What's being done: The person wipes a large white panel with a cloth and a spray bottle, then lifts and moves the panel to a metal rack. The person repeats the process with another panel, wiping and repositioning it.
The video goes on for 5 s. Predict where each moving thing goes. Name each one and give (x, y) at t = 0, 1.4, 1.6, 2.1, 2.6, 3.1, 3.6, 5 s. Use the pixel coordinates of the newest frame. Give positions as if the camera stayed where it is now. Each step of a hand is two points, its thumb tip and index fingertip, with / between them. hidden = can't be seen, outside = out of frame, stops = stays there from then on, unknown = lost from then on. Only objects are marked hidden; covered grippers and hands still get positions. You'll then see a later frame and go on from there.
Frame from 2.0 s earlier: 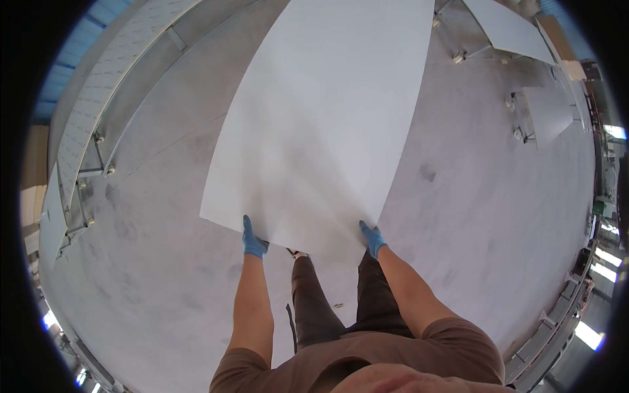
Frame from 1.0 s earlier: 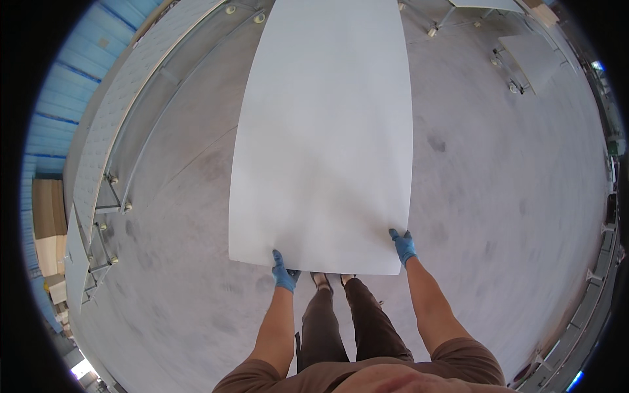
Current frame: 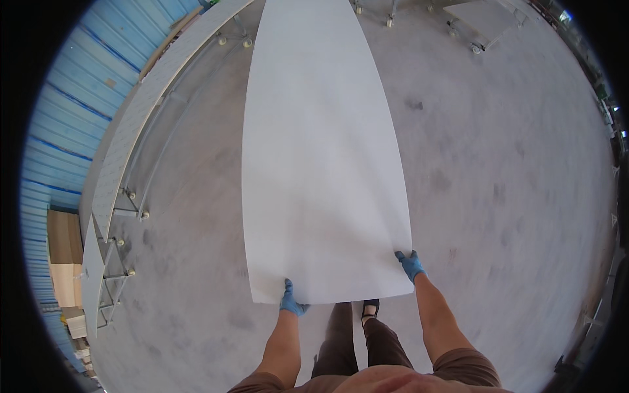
plain white panel on wheeled rack: (318, 133) (257, 302) (250, 311) (205, 323) (174, 301) (156, 274) (138, 245) (148, 251)
logo-printed panel on wheeled rack: (143, 100) (143, 100) (143, 100) (143, 100) (143, 100) (143, 100) (143, 100) (113, 194)
left hand: (286, 278)/(298, 282) (236, 369)/(239, 370) (226, 372)/(231, 373) (189, 361)/(193, 361) (156, 330)/(160, 331) (140, 301)/(143, 303) (132, 289)/(136, 291) (107, 214)/(109, 218)
right hand: (395, 252)/(403, 253) (320, 376)/(335, 373) (308, 383)/(324, 380) (256, 385)/(271, 386) (210, 366)/(225, 370) (178, 343)/(192, 349) (146, 306)/(149, 302) (130, 287)/(138, 287)

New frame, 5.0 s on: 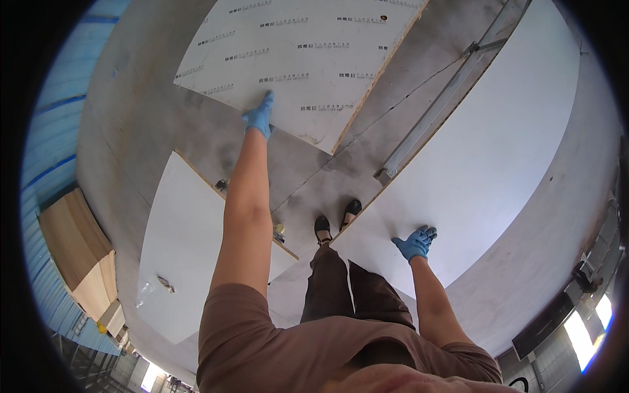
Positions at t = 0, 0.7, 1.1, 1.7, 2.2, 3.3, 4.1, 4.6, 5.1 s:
plain white panel on wheeled rack: (496, 152) (541, 154) stops
logo-printed panel on wheeled rack: (310, 39) outside outside outside outside hidden hidden hidden hidden
left hand: (271, 92)/(256, 108) (261, 98)/(277, 92) (235, 68)/(206, 80) (246, 54)/(213, 67) (238, 1)/(215, 21) outside outside outside unknown
right hand: (394, 240)/(429, 227) (364, 159)/(391, 143) (338, 117)/(381, 106) (327, 103)/(374, 97) (319, 37)/(371, 38) outside outside outside outside

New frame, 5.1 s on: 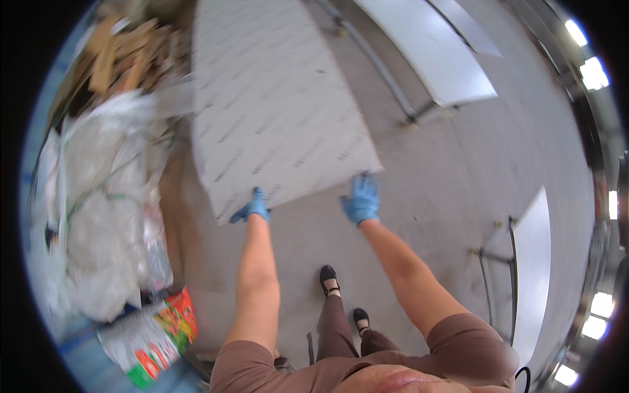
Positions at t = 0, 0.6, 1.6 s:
logo-printed panel on wheeled rack: (265, 84) (295, 23) (295, 23)
left hand: (250, 188)/(235, 215) (332, 281)/(327, 280) (473, 313)/(468, 310)
right hand: (344, 198)/(357, 178) (407, 353)/(405, 353) (435, 387)/(430, 385)

